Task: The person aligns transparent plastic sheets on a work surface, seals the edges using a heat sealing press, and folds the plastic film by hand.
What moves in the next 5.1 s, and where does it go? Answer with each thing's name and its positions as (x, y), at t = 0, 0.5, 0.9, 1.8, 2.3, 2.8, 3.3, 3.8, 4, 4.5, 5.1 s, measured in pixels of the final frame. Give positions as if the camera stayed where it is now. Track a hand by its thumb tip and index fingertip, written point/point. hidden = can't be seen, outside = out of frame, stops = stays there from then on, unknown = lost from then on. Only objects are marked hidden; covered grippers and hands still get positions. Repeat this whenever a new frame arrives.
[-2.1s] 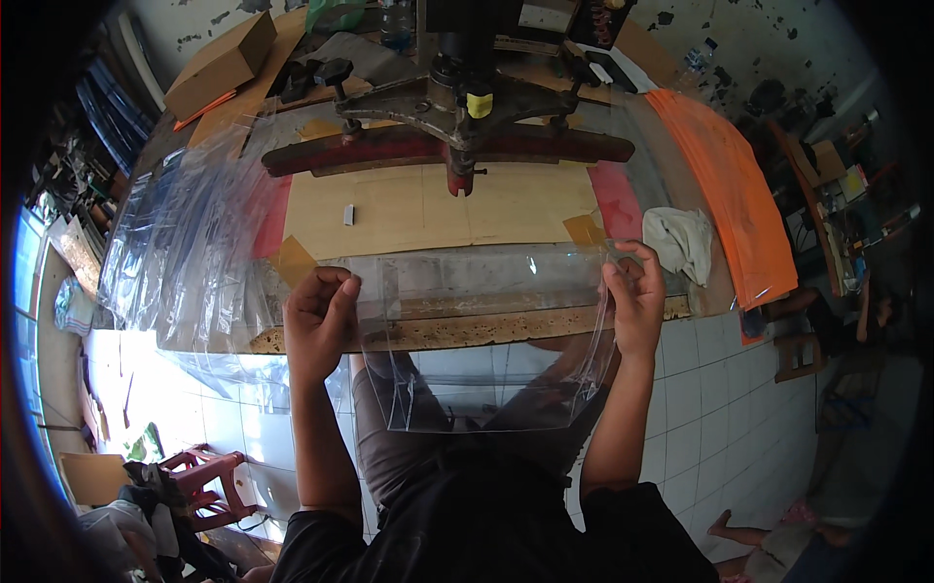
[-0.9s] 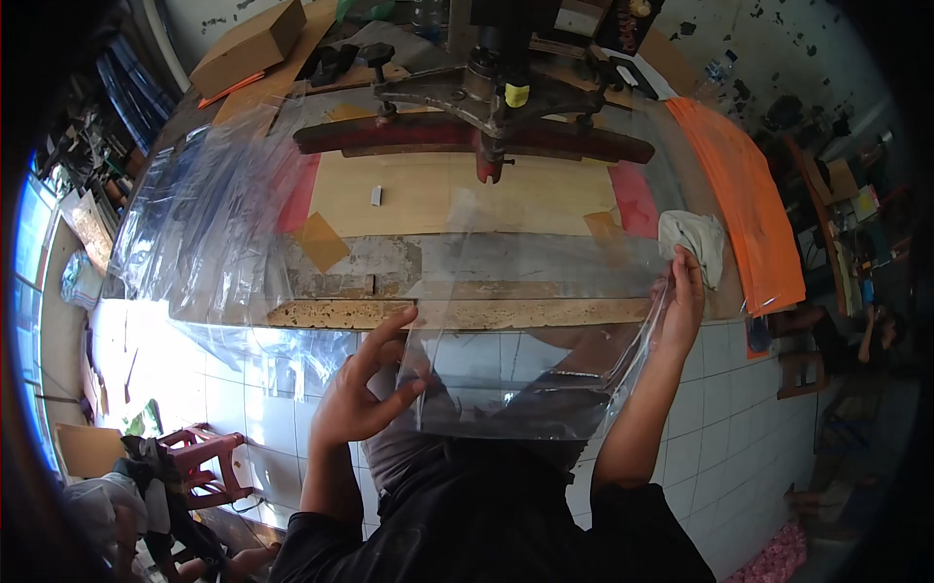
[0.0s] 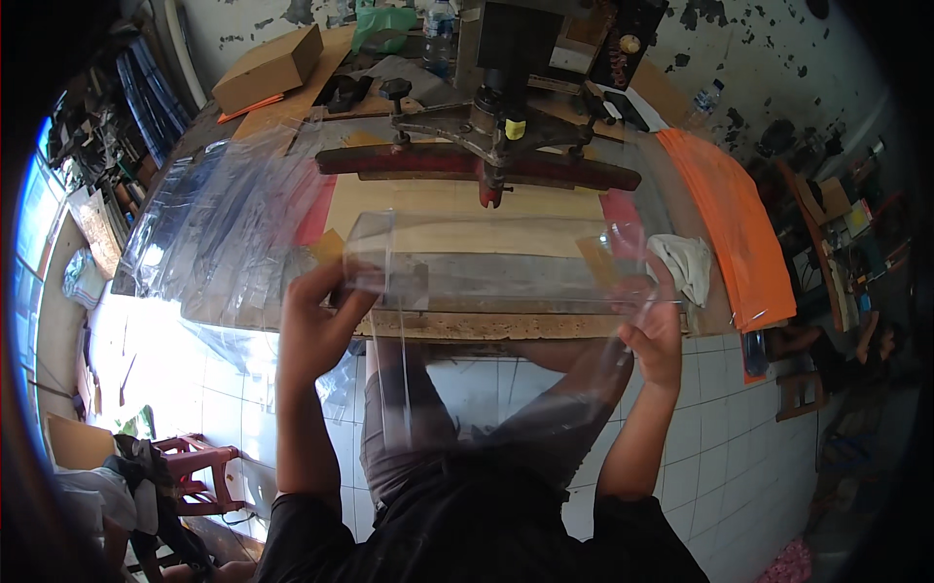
clear plastic sleeve: (496, 324) (499, 318) (503, 322) (498, 330) (496, 336) (498, 341) stops
left hand: (366, 287)/(369, 279) (412, 296)/(395, 231) (416, 308)/(413, 274) (400, 288)/(407, 271) (398, 270)/(399, 275) (398, 263)/(403, 260) (391, 257)/(396, 262) (384, 255)/(388, 265) (381, 256)/(383, 268) stops
right hand: (624, 326)/(642, 259) (609, 295)/(616, 248) (611, 296)/(610, 258) (618, 291)/(616, 282) (623, 276)/(607, 282) (616, 268)/(606, 285) (610, 271)/(602, 291) (607, 274)/(601, 295) stops

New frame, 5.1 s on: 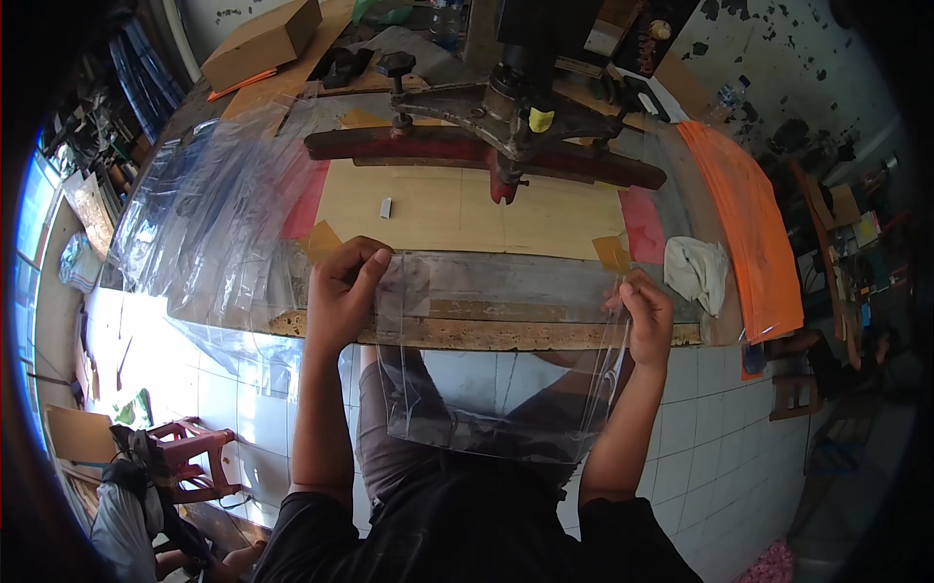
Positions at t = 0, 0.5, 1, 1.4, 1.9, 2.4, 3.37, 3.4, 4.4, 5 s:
clear plastic sleeve: (504, 356) (504, 343) (509, 343) (507, 341) (504, 345) (498, 352) (496, 342) (496, 342) (510, 330) (505, 323)
left hand: (382, 254)/(378, 269) (380, 265)/(383, 272) (394, 277)/(391, 277) (396, 269)/(391, 276) (390, 265)/(388, 281) (390, 261)/(381, 278) (384, 252)/(379, 269) (382, 250)/(379, 267) (405, 274)/(396, 237) (397, 267)/(391, 232)
right hand: (623, 286)/(615, 301) (622, 296)/(617, 299) (627, 295)/(620, 298) (630, 294)/(623, 296) (628, 291)/(624, 274) (625, 288)/(615, 287) (624, 297)/(613, 289) (620, 295)/(611, 287) (643, 274)/(636, 271) (644, 273)/(636, 258)

